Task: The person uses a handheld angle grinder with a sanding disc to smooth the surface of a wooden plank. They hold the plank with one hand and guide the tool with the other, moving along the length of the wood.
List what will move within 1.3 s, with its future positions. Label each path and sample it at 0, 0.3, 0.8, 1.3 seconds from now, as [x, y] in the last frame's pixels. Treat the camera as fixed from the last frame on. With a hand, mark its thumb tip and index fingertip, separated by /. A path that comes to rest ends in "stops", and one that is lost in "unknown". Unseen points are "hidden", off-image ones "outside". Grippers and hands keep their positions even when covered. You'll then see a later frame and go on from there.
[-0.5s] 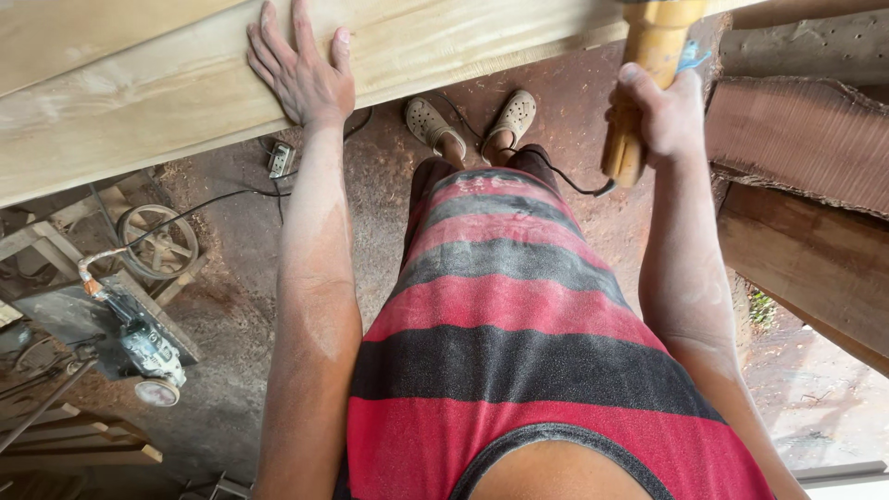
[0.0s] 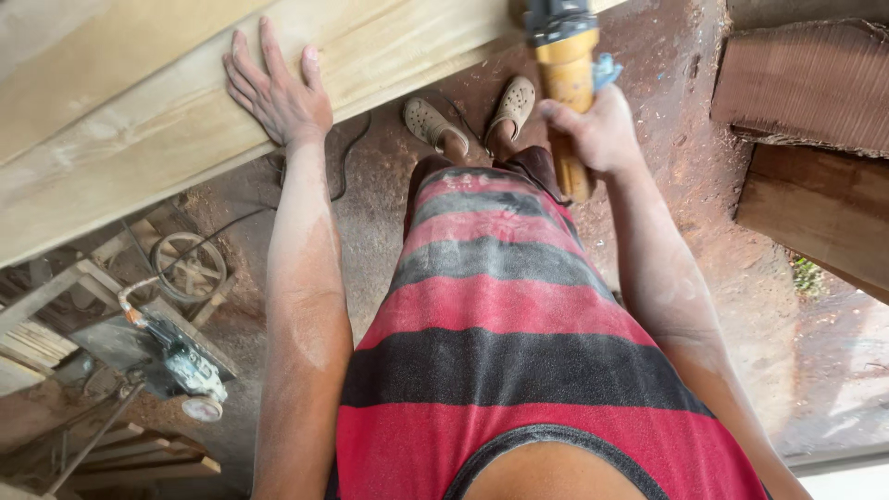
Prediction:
yellow angle grinder: [567, 81] [591, 102] outside outside
left hand: [311, 54]/[266, 26] [349, 102]/[317, 66] [481, 122]/[522, 88] outside
right hand: [545, 112]/[553, 105] [569, 119]/[573, 103] outside/[511, 6] outside

